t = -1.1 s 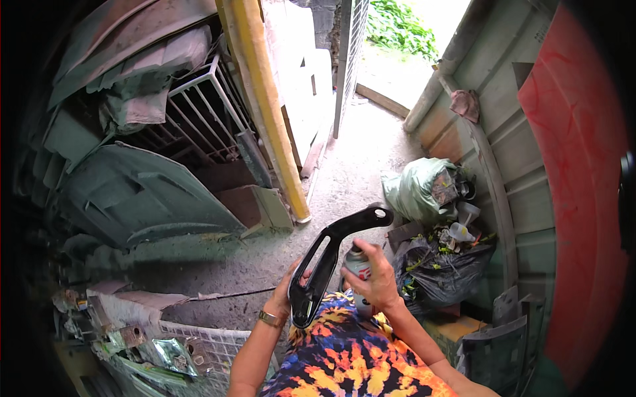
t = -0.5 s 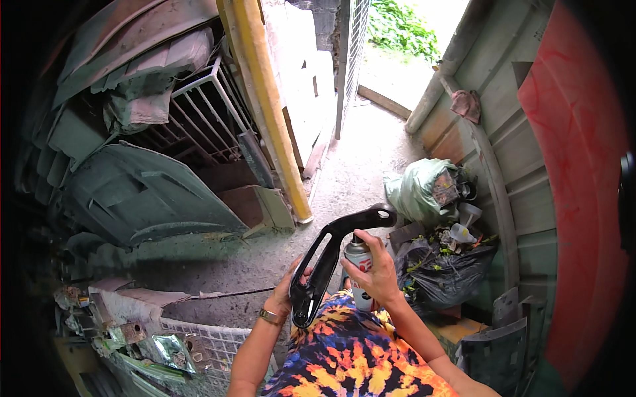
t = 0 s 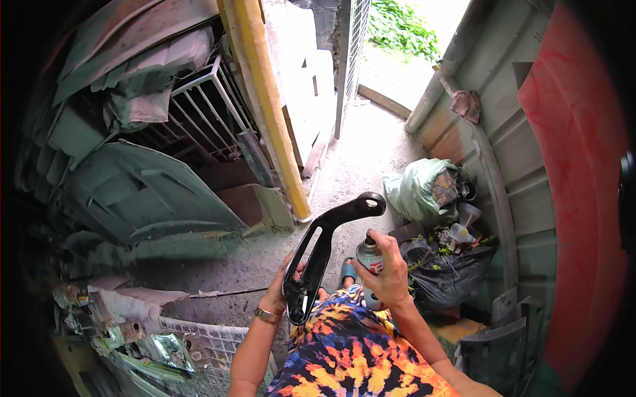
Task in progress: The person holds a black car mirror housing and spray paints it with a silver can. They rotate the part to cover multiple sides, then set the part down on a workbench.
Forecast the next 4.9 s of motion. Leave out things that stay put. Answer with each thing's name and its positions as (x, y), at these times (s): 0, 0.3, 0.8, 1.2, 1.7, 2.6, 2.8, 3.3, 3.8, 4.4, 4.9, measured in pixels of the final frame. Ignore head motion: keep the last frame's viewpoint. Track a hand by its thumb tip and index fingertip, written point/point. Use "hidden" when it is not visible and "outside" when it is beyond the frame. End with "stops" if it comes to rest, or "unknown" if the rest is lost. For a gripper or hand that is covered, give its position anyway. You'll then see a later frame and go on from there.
black car mirror housing: (322, 242) (318, 242) (316, 237) (317, 235) (278, 215) (260, 206) (261, 205) (252, 207) (237, 213) (231, 226) (242, 223)
silver spray paint can: (372, 268) (361, 285) (334, 288) (340, 270) (359, 278) (334, 287) (321, 282) (336, 287) (365, 291) (339, 284) (351, 296)
left hand: (288, 254)/(304, 251) (286, 251)/(305, 255) (285, 245)/(306, 252) (289, 249)/(301, 242) (265, 240)/(278, 233) (260, 243)/(258, 218) (259, 244)/(257, 217) (252, 248)/(255, 224) (225, 250)/(243, 230) (217, 261)/(235, 243) (231, 258)/(248, 242)
right hand: (354, 262)/(371, 232) (345, 286)/(348, 253) (317, 293)/(315, 257) (321, 270)/(324, 236) (338, 284)/(336, 244) (321, 302)/(305, 263) (312, 301)/(293, 264) (327, 305)/(307, 272) (351, 303)/(344, 267) (327, 299)/(317, 258) (332, 307)/(316, 272)

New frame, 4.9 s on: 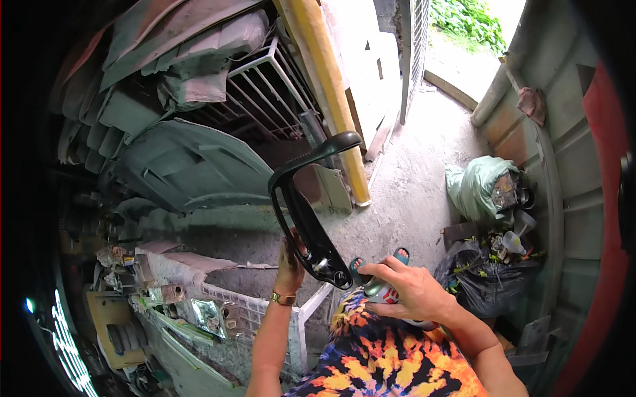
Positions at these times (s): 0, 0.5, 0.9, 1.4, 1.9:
black car mirror housing: (297, 205) (306, 216) (314, 222) (325, 233) (331, 243)
silver spray paint can: (391, 297) (386, 284) (375, 264) (389, 246) (377, 255)
left hand: (282, 239)/(301, 225) (289, 245)/(306, 231) (296, 248)/(312, 240) (301, 258)/(319, 254) (314, 273)/(332, 262)
right hand: (370, 304)/(362, 267) (363, 293)/(357, 253) (357, 273)/(356, 235) (367, 253)/(376, 213) (357, 265)/(357, 233)

